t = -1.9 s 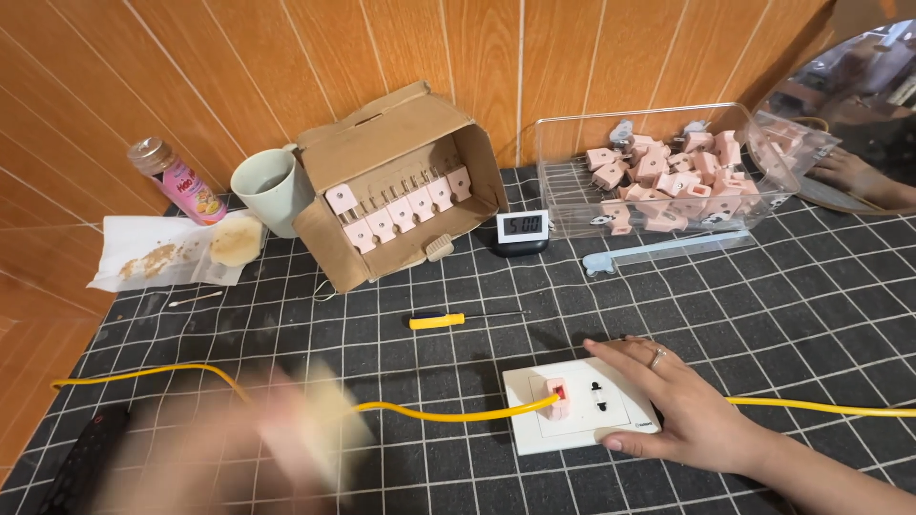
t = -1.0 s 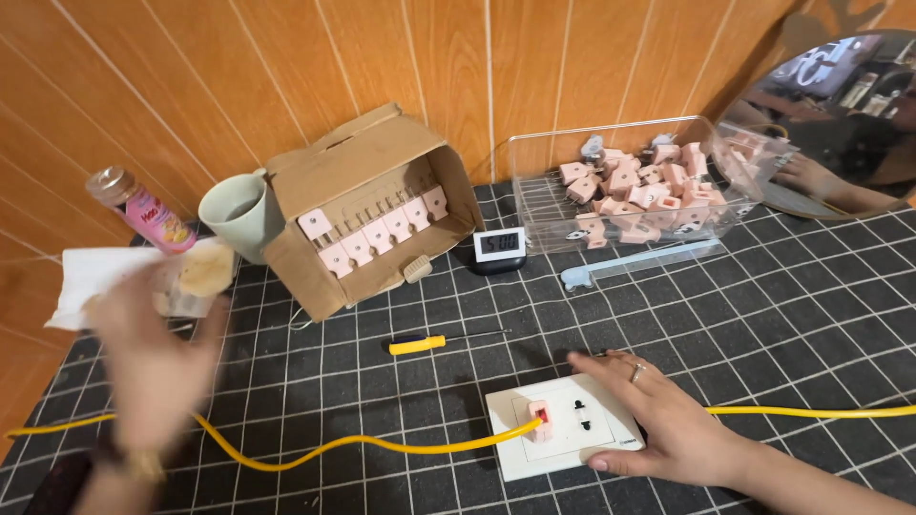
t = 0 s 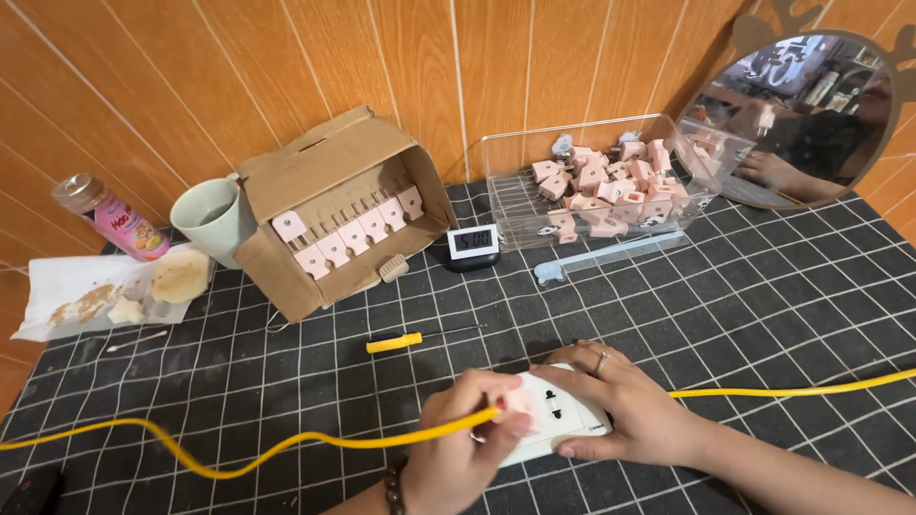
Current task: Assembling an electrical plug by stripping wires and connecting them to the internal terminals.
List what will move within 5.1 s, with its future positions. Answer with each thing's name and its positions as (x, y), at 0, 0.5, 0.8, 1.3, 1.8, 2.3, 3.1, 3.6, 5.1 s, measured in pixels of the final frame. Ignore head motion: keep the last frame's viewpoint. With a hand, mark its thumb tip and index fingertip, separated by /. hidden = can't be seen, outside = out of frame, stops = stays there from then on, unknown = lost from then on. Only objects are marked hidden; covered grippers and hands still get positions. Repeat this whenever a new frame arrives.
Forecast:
pink plug with yellow cable: (508, 406) (559, 393) (555, 384) (561, 393) (555, 398) stops
left hand: (526, 419)/(520, 388) (572, 406)/(533, 396) (574, 399)/(534, 379) (577, 412)/(540, 389) (525, 462)/(495, 363) (521, 459)/(488, 355) (517, 463)/(500, 376) (518, 462)/(501, 377) unknown
right hand: (557, 451)/(534, 370) (558, 451)/(541, 360) (557, 453)/(546, 367) (558, 452)/(542, 370) (559, 453)/(558, 332) (560, 454)/(556, 337) (559, 451)/(536, 368) stops

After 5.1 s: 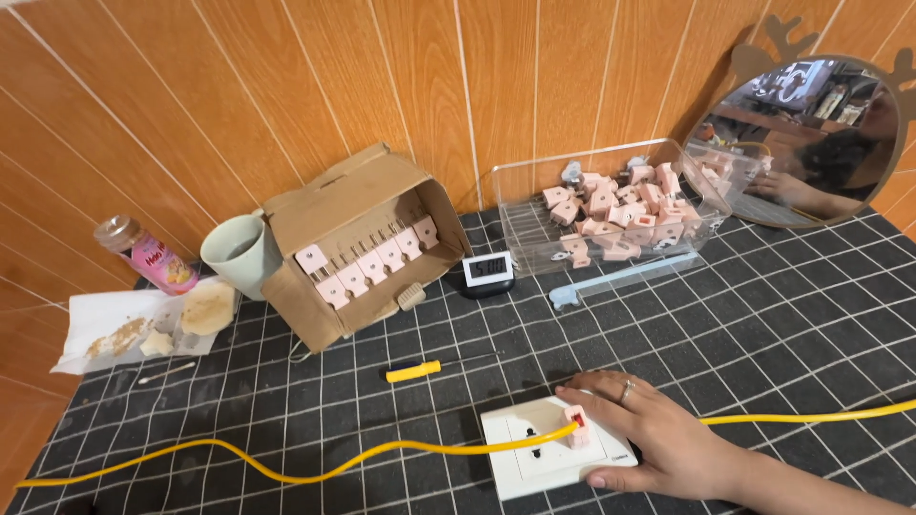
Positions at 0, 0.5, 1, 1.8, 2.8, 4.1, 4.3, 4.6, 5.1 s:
small pale piece of fruit: (157, 343) (157, 343) (157, 343) (157, 343) (118, 318) (82, 287) (81, 291) (154, 296) hidden

